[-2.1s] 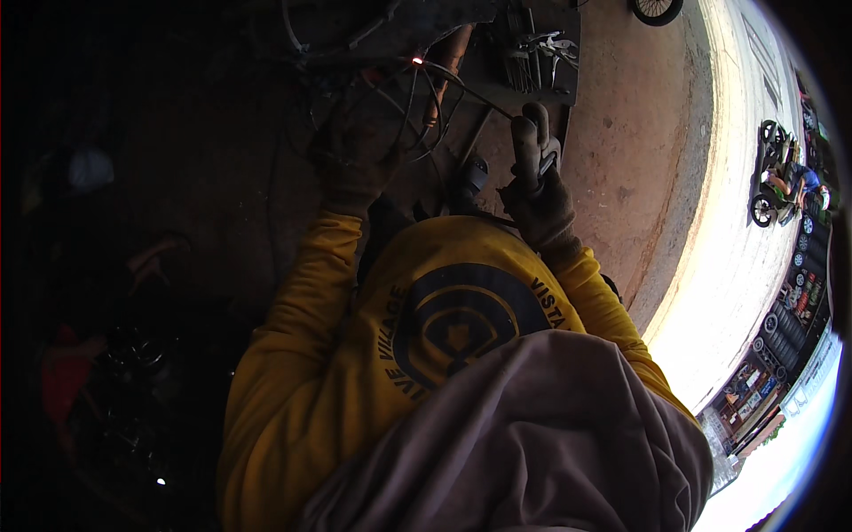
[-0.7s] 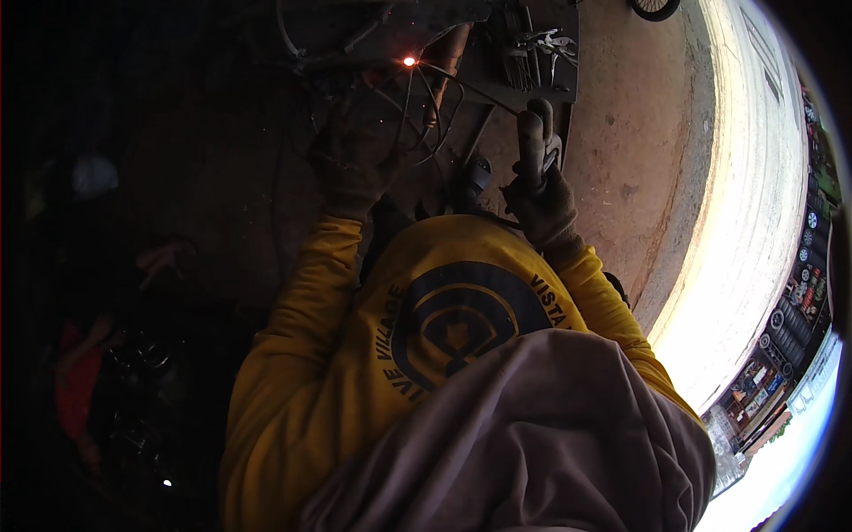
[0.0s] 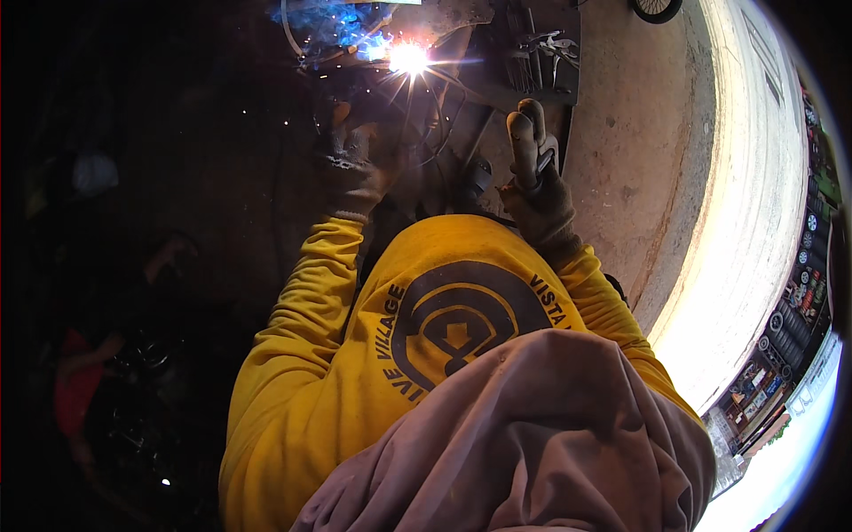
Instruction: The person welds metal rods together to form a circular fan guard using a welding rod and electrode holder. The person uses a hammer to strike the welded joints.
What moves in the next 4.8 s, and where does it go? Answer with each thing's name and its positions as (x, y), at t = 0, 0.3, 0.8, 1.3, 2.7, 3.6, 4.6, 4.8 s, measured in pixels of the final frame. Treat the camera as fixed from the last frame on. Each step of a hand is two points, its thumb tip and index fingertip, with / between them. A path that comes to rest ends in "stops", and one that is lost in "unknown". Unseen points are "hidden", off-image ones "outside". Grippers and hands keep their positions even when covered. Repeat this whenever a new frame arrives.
dome-shaped wire fan guard frame: (391, 112) (393, 112) (395, 112) (397, 111) (400, 113) (404, 118) (415, 137) (412, 138)
electrode holder with welding rod: (528, 146) (529, 147) (545, 139) (535, 138) (535, 144) (532, 143) (571, 156) (570, 150)
left hand: (406, 142)/(372, 128) (399, 142)/(371, 123) (411, 147)/(379, 113) (411, 141)/(382, 121) (413, 146)/(381, 128) (409, 150)/(386, 128) (413, 166)/(383, 150) (409, 167)/(381, 151)
right hand: (507, 185)/(517, 160) (504, 186)/(515, 156) (510, 185)/(518, 161) (511, 180)/(519, 159) (512, 185)/(519, 164) (508, 186)/(513, 165) (524, 185)/(536, 165) (533, 174)/(542, 154)

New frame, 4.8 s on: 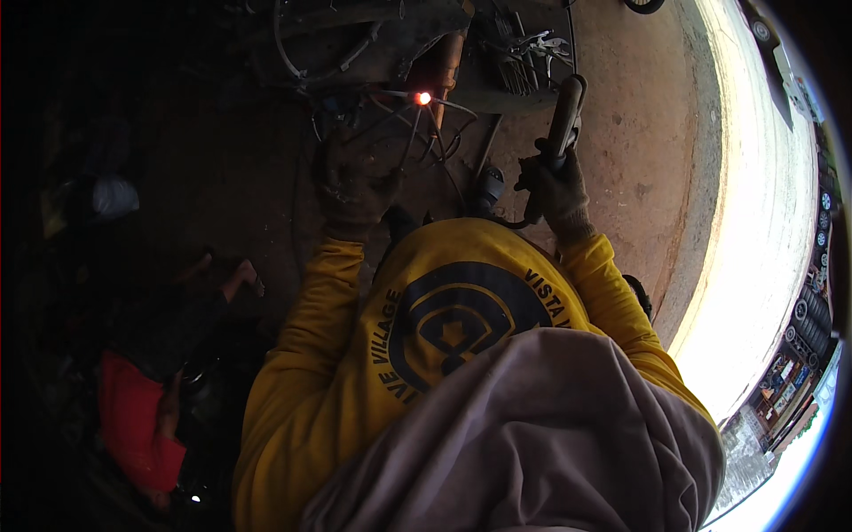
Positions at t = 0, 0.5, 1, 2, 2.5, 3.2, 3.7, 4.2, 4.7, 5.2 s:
dome-shaped wire fan guard frame: (401, 136) (379, 137) (319, 163) (217, 221) (152, 230) (100, 139) (115, 63) (115, 41) (102, 94) (103, 87)
electrode holder with welding rod: (562, 130) (557, 88) hidden hidden hidden hidden hidden hidden hidden hidden
left hand: (401, 165)/(371, 149) (388, 172)/(354, 156) (345, 194)/(305, 187) (237, 237)/(207, 240) (166, 247)/(137, 250) (105, 154)/(92, 160) (113, 77)/(105, 79) (112, 59)/(105, 58) (103, 103)/(93, 108) (103, 98)/(94, 101)
right hand: (530, 162)/(537, 142) (530, 115)/(538, 102) unknown

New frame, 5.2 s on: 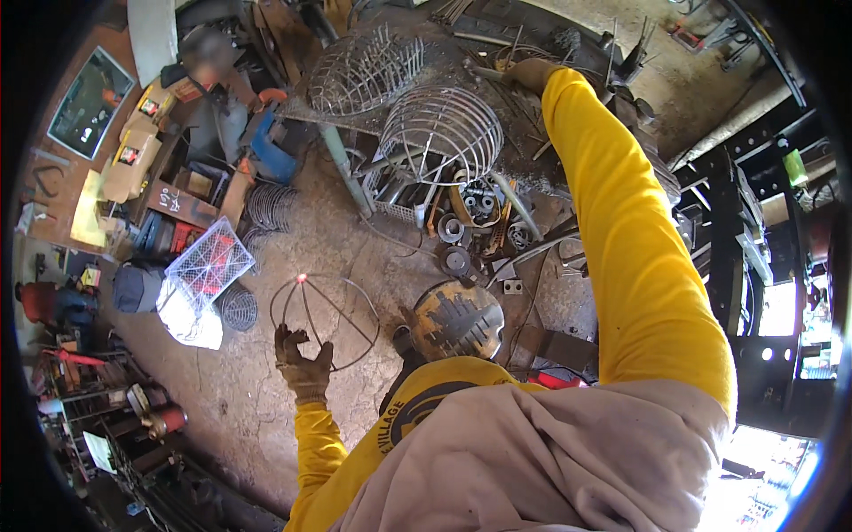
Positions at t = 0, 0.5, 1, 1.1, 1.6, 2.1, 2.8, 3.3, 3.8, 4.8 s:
dome-shaped wire fan guard frame: (325, 321) (488, 221) (576, 197) (571, 198) (575, 198) (582, 199) (566, 192) stops
ball-peen hammer with metal handle: (503, 77) (596, 138) (698, 247) (678, 244) (667, 211) (665, 197) (667, 204) (667, 197) (654, 197) (672, 191)
left hand: (324, 347)/(302, 339) (437, 258)/(436, 226) (538, 181)/(546, 152) (537, 182)/(544, 154) (543, 192)/(547, 160) (548, 190)/(551, 159) (541, 170)/(555, 146) (548, 157)/(566, 135) (544, 155)/(556, 132) (547, 158)/(556, 134)
right hand: (507, 81)/(515, 84) (716, 109)/(699, 89) (676, 289)/(669, 276) (661, 283)/(658, 274) (662, 267)/(665, 250) (660, 244)/(659, 237) (661, 256)/(650, 263) (661, 248)/(654, 248) stops

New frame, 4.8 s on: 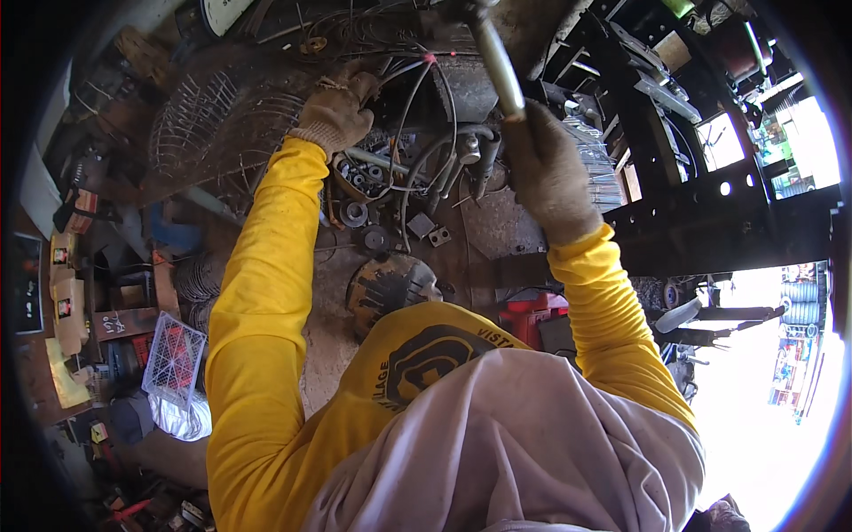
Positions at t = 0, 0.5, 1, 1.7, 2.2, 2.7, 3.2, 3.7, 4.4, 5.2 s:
dome-shaped wire fan guard frame: (399, 128) (402, 128) (400, 128) (402, 123) (401, 126) (404, 125) (399, 125) (403, 125) (403, 125) (264, 193)
ball-peen hammer with metal handle: (499, 64) (494, 78) (495, 61) (497, 70) (497, 54) (485, 78) (496, 57) (483, 77) (481, 85) (338, 60)
left hand: (368, 106)/(368, 78) (372, 112)/(360, 93) (368, 110)/(362, 83) (368, 108)/(367, 82) (374, 104)/(366, 74) (371, 107)/(366, 87) (369, 107)/(358, 83) (367, 110)/(367, 87) (370, 109)/(368, 87) (235, 231)/(211, 213)
right hand: (502, 124)/(506, 125) (503, 131)/(509, 134) (506, 120)/(510, 123) (505, 123)/(512, 124) (504, 114)/(510, 118) (502, 115)/(512, 116) (510, 131)/(508, 110) (506, 124)/(515, 116) (504, 121)/(515, 124) (341, 80)/(339, 81)

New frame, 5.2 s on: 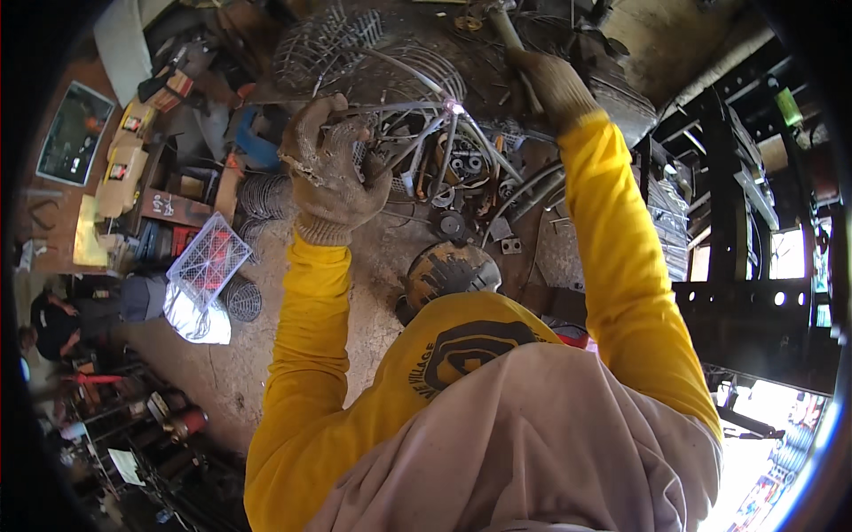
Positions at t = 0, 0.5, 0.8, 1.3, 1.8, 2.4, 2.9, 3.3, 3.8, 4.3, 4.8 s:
dome-shaped wire fan guard frame: (419, 130) (363, 151) (370, 174) (478, 297) (543, 387) (551, 482) (576, 531) outside outside (661, 524) (680, 503)
ball-peen hammer with metal handle: (514, 47) (510, 44) (473, 57) hidden hidden hidden hidden hidden hidden hidden hidden
left hand: (370, 153)/(359, 124) (331, 184)/(315, 162) (345, 206)/(328, 181) (458, 302)/(448, 279) (536, 391)/(542, 374) (527, 478)/(564, 456) (542, 530)/outside outside outside outside/(668, 524) (675, 518)/(685, 508)
right hand: (508, 65)/(502, 65) (485, 35)/(486, 37) (514, 152)/(515, 142) (486, 348)/(538, 312) (550, 435)/(545, 414) (527, 524)/(532, 496) (461, 514)/(450, 505) outside/(465, 530) outside outside (663, 510)/(670, 504)

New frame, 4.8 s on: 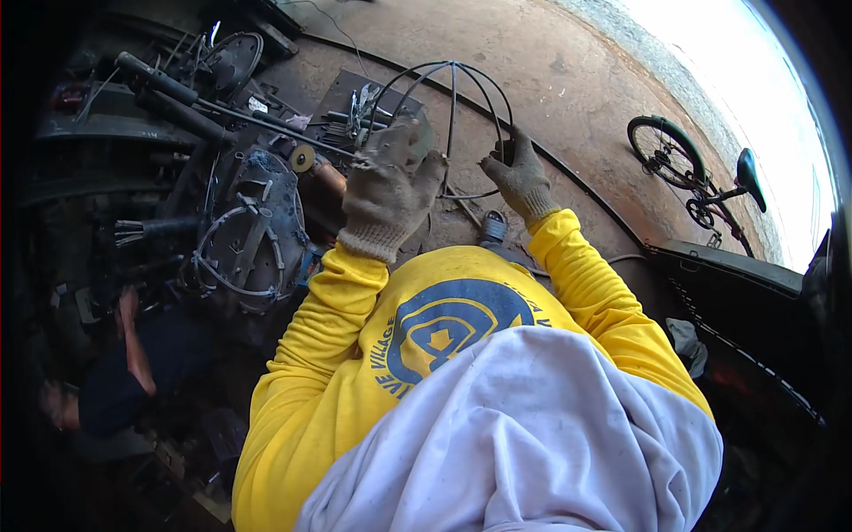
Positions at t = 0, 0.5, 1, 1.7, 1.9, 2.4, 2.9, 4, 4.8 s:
dome-shaped wire fan guard frame: (441, 126) (414, 143) (248, 260) (254, 364) (274, 375) (276, 359) (269, 347) (312, 289) (335, 236)
dark chipping hammer: hidden hidden hidden hidden hidden hidden hidden (362, 153) (328, 157)
left hand: (441, 159)/(409, 127) (443, 179)/(351, 146) (296, 286)/(207, 299) (282, 381)/(241, 414) (306, 388)/(259, 422) (308, 374)/(262, 412) (300, 354)/(252, 399) (355, 299)/(291, 318) (368, 259)/(313, 270)
right hand: (481, 162)/(511, 129) (464, 161)/(476, 118) (379, 181)/(378, 137) (208, 191)/(202, 187) (216, 187)/(210, 188) (221, 223)/(218, 218) (218, 236)/(212, 231) (371, 184)/(369, 181) (340, 180)/(343, 185)

